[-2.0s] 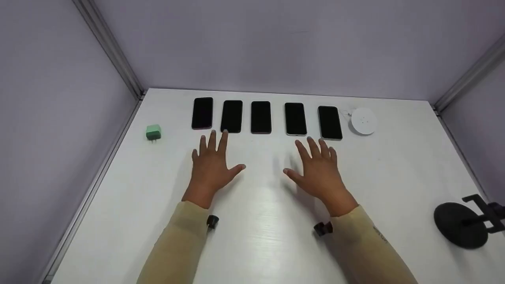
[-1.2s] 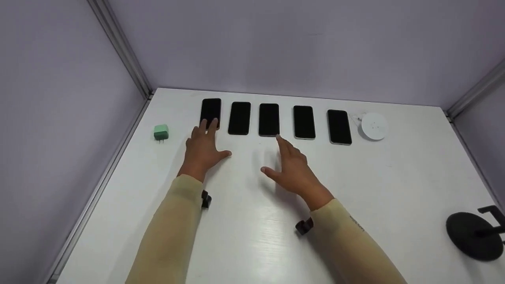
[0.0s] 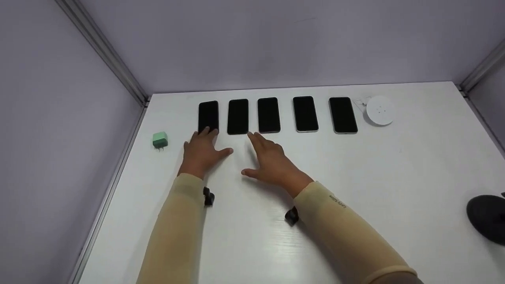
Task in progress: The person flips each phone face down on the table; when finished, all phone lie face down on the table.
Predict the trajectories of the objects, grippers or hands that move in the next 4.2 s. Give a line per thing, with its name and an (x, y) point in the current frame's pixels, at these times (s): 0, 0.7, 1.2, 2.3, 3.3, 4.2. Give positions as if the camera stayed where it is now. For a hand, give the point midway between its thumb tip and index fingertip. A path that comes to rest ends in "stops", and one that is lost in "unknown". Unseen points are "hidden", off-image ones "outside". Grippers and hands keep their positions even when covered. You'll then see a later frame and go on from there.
pink smartphone: (208, 117) (210, 139) (213, 156) (218, 171) (220, 183) (221, 187)
left hand: (225, 138) (223, 162) (223, 182) (218, 192) (221, 194) (219, 201)
right hand: (247, 151) (232, 153) (226, 154) (226, 164) (226, 175) (229, 181)

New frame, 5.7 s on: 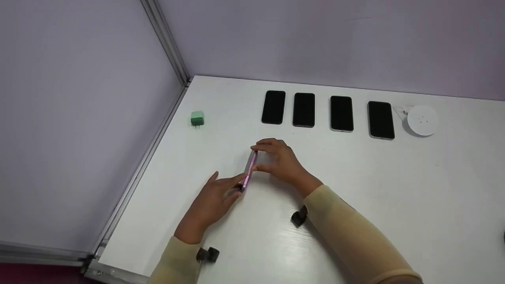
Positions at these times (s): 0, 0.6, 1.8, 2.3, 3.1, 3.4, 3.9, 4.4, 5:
pink smartphone: (249, 170) (243, 170) (242, 164) stops
black smartphone: (274, 106) (274, 106) (274, 106) (274, 106) (274, 106) (274, 106) (274, 106) (273, 107) (274, 120)
left hand: (245, 182) (240, 182) (236, 175) (235, 177) (237, 183) stops
right hand: (252, 157) (243, 159) (244, 153) (247, 157) (247, 162) (247, 163) (248, 161) (265, 131) (270, 149)

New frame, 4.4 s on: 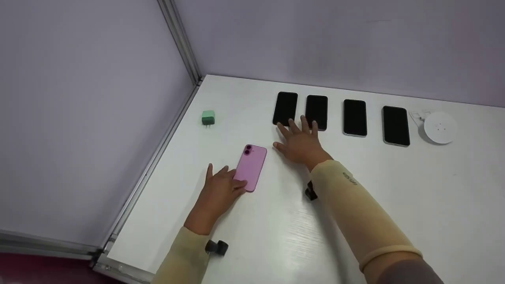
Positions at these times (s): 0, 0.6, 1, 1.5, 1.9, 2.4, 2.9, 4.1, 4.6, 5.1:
black smartphone: (285, 109) (285, 122) (289, 141) (293, 166) (296, 172) (295, 173) (294, 172) (291, 167) stops
left hand: (245, 183) (247, 184) (246, 184) (247, 184) (247, 184) (287, 185) stops
right hand: (276, 133) (280, 151) (284, 174) (288, 205) (291, 211) (293, 213) (305, 186) (298, 156) (296, 149) (299, 145)

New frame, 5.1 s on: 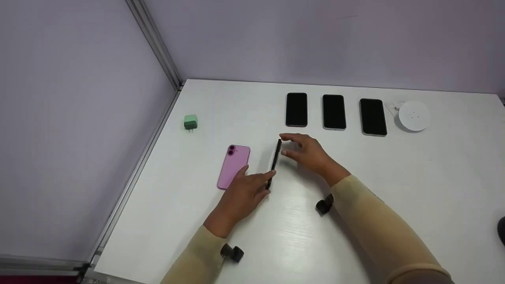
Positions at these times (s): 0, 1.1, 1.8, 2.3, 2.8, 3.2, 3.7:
black smartphone: (274, 163) (264, 164) (267, 169) (266, 172) stops
left hand: (272, 180) (254, 175) (257, 182) (258, 186) (257, 189) (257, 189) (262, 188)
right hand: (281, 142) (279, 152) (281, 154) (279, 154) stops

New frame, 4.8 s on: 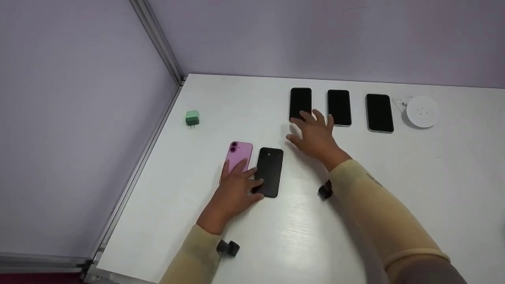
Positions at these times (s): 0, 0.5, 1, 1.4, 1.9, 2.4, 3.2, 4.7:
pink smartphone: (301, 105) (304, 115) (311, 147) (315, 171) (314, 177) (314, 177) (313, 177) (311, 173)
right hand: (289, 128) (300, 136) (309, 172) (310, 200) (312, 207) (313, 209) (328, 168) (317, 159)

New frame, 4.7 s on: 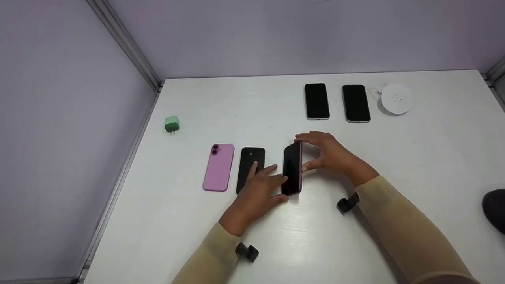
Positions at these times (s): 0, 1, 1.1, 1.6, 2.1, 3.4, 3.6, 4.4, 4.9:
pink smartphone: (293, 168) (291, 167) (288, 167) (282, 168) (279, 169) (283, 174) stops
left hand: (288, 185) (289, 181) (286, 181) (277, 180) (276, 182) (281, 185) (286, 189) stops
right hand: (298, 154) (294, 147) (294, 148) (290, 154) (290, 155) (293, 157) (293, 157) (293, 155) (305, 123)

